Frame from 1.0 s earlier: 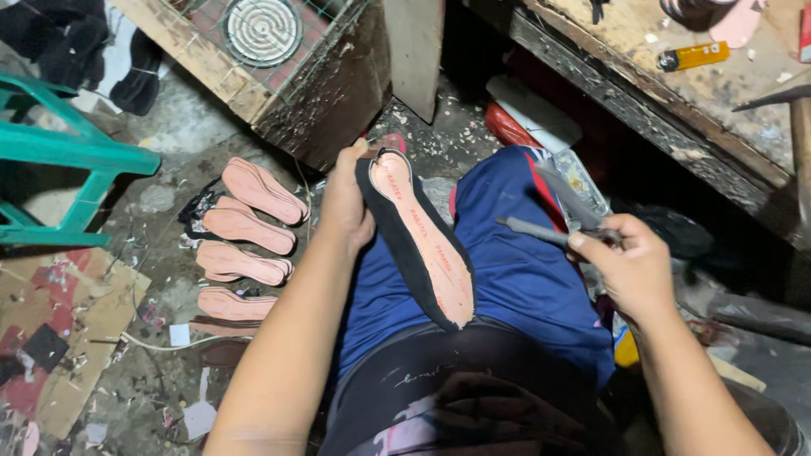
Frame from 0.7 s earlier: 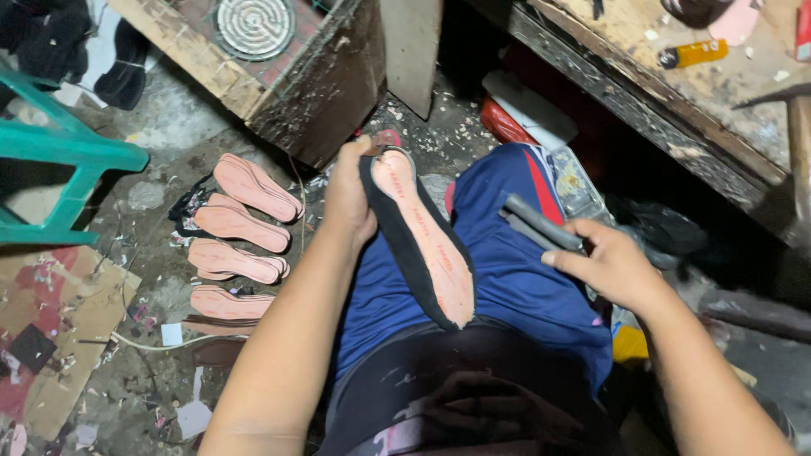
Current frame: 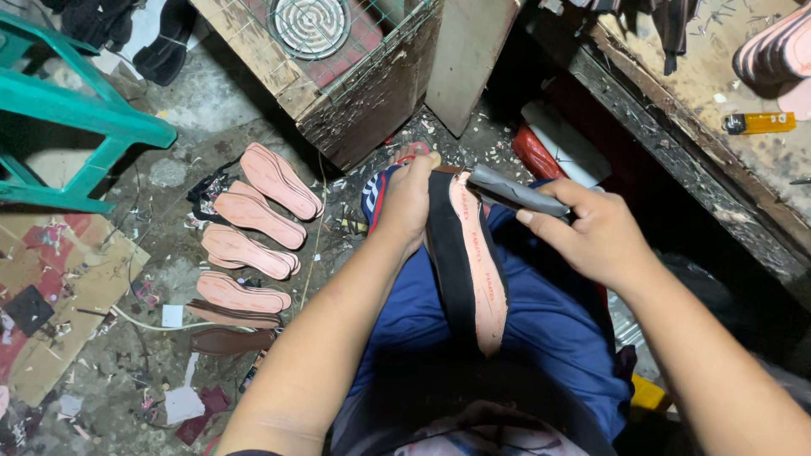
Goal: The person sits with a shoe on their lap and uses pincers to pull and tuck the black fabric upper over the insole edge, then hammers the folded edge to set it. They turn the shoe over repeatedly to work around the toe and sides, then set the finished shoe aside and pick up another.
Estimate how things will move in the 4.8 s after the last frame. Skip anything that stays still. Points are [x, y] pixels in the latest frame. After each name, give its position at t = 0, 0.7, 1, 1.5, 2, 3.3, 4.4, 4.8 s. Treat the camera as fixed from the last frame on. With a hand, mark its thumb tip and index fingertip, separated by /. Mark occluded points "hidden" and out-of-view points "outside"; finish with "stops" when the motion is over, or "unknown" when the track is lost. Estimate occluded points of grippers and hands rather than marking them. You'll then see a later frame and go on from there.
black shoe with pink insole: [466, 260] [467, 254] [464, 252] [469, 254] [469, 260] [400, 287] [400, 292] [406, 296]
gray-handled metal pincers: [509, 193] [505, 183] [499, 188] [497, 201] [569, 208] [490, 227] [479, 234] [490, 216]
left hand: [433, 158]/[456, 171] [439, 158]/[455, 173] [432, 156]/[448, 171] [436, 156]/[448, 177] [431, 158]/[451, 174] [428, 168]/[406, 188] [420, 178]/[409, 194] [434, 172]/[409, 193]
right hand: [527, 220]/[532, 206] [536, 199]/[546, 176] [509, 215]/[518, 226] [518, 225]/[534, 212] [603, 245]/[607, 205] [522, 236]/[517, 188] [511, 235]/[507, 186] [521, 203]/[525, 201]

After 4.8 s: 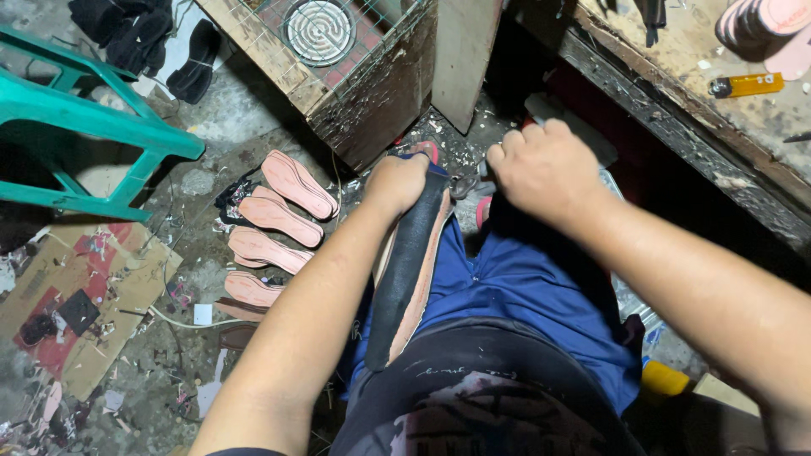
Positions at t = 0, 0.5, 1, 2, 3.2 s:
black shoe with pink insole: [409, 266] [402, 241] [412, 199] [410, 217] [394, 181]
gray-handled metal pincers: [479, 181] [490, 207] [471, 257] [475, 277] [697, 54]
left hand: [429, 148]/[409, 173] [412, 122]/[415, 150] [416, 98]/[424, 124] [417, 137]/[410, 153] [432, 213]/[361, 106]
right hand: [507, 167]/[510, 165] [489, 234]/[482, 221] [481, 279]/[434, 253] [472, 281]/[462, 294] [685, 30]/[704, 65]

